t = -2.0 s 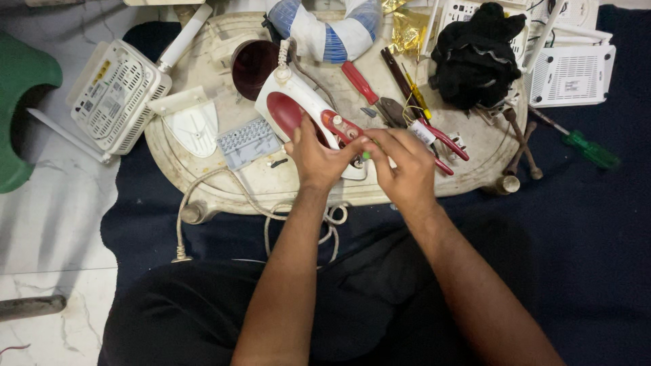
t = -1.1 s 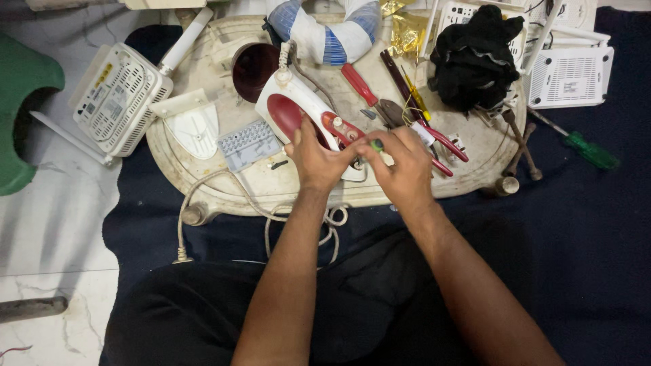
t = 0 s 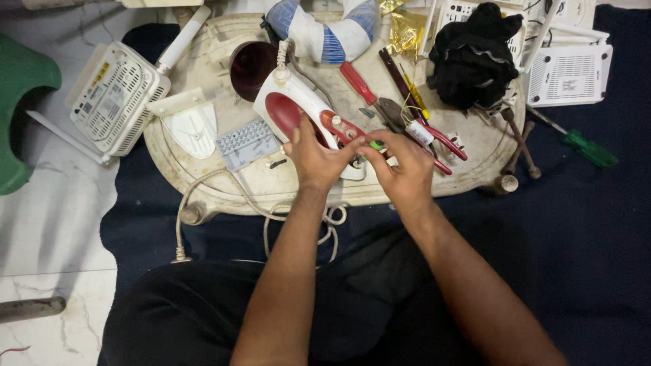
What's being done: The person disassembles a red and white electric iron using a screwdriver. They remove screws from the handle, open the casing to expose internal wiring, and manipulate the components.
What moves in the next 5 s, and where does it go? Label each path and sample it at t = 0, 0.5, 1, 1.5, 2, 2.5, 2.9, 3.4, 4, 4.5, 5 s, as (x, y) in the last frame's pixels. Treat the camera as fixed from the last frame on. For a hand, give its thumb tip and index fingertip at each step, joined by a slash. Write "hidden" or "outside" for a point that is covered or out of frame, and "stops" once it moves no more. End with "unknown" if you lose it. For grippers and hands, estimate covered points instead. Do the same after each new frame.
small light green screwdriver: (372, 147) (366, 153) (364, 154) (367, 154) (366, 154) (369, 154) (371, 147) (360, 153) (366, 151) (365, 156) (364, 159)
right hand: (360, 144)/(370, 131) (372, 138)/(377, 121) (364, 143)/(365, 126) (369, 140)/(371, 124) (365, 140)/(373, 127) (376, 136)/(377, 126) (359, 145)/(369, 130) (363, 149)/(365, 126) (373, 148)/(369, 127) (371, 153)/(369, 124) (365, 151)/(370, 127)

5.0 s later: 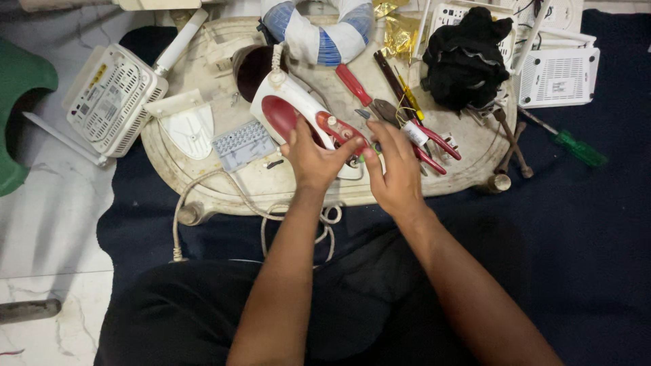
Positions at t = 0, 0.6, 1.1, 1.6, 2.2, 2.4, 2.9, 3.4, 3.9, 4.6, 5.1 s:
small light green screwdriver: (364, 157) (369, 151) (372, 146) (369, 181) (366, 220) stops
white capacitor with yellow wires: (414, 133) (414, 133) (414, 133) (414, 133) (414, 133) (414, 133) (414, 133) (420, 131) (418, 114) (378, 126) (378, 126)
right hand: (365, 149)/(370, 125) (372, 140)/(379, 124) (365, 145)/(378, 132) (373, 150)/(357, 136) (369, 158)/(366, 151) (368, 155)/(367, 148) (383, 142)/(379, 132) (397, 150)/(394, 134) (414, 117)/(418, 103) (417, 108)/(421, 101) (412, 97)/(425, 82)

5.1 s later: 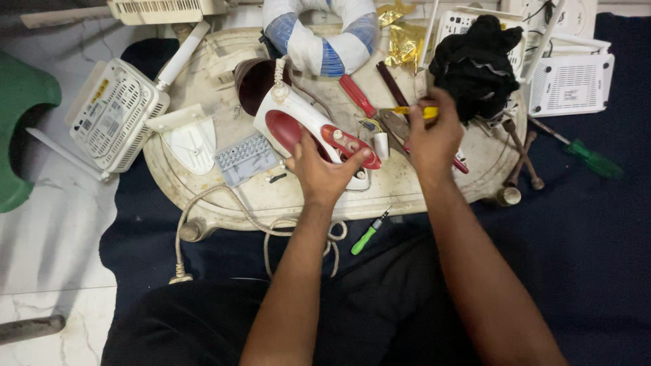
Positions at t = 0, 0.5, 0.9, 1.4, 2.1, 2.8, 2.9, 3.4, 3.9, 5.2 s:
yellow screwdriver: (415, 112) (403, 155) (382, 164) (374, 163) (382, 160) (370, 169) (371, 169) (381, 158) (368, 169) (380, 159)
right hand: (415, 109)/(429, 94) (408, 146)/(414, 130) (383, 156)/(387, 143) (381, 154)/(377, 130) (379, 149)/(391, 137) (375, 155)/(369, 153) (374, 154)/(367, 152) (386, 142)/(391, 137) (370, 156)/(361, 152) (379, 140)/(386, 136)

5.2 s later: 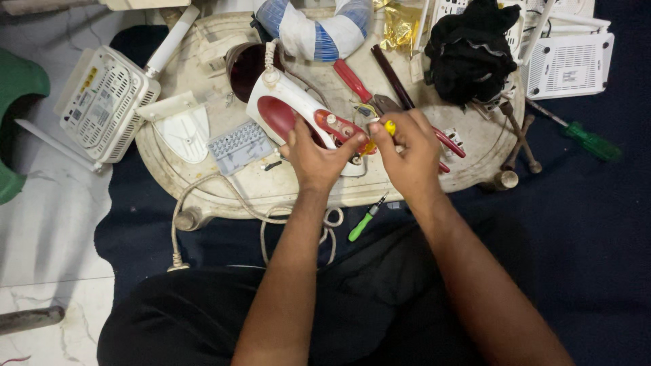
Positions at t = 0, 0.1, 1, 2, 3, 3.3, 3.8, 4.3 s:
right hand: (374, 125)/(381, 120) (380, 123)/(378, 111) (368, 128)/(365, 127) (373, 144)/(364, 124) (384, 136)/(368, 131) (380, 122)/(395, 127) (378, 133)/(369, 120) (375, 134)/(372, 117)

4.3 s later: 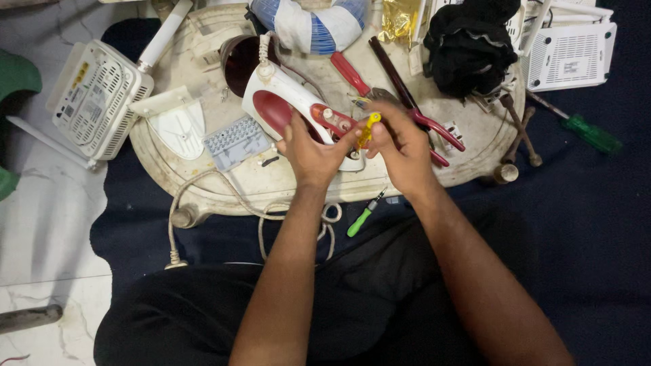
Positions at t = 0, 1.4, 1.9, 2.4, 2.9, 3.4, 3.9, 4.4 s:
small light green screwdriver: (363, 216) (363, 216) (363, 216) (363, 216) (367, 201) (368, 164) (402, 155) (410, 143)
yellow screwdriver: (366, 133) (420, 127) (371, 132) stops
right hand: (374, 129)/(370, 112) (436, 89)/(433, 93) (374, 127)/(378, 119) (380, 180)/(388, 175) (373, 179)/(380, 171) (378, 140)/(389, 120) (396, 136)/(395, 127) (404, 155)/(398, 127)

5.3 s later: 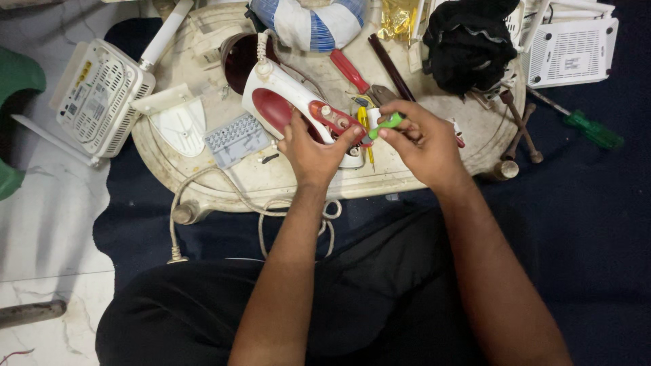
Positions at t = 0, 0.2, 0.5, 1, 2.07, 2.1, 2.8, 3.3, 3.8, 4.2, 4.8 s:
small light green screwdriver: (376, 131) (371, 139) (366, 143) (367, 138) (365, 142) (365, 142) (364, 137) (357, 147) (367, 142) stops
right hand: (382, 134)/(384, 111) (374, 142)/(375, 123) (368, 146)/(365, 130) (367, 143)/(366, 119) (363, 131)/(372, 120) (363, 131)/(376, 119) (355, 137)/(357, 124) (361, 135)/(359, 126) (367, 127)/(374, 120) (378, 125)/(377, 114) (373, 128)/(374, 111)

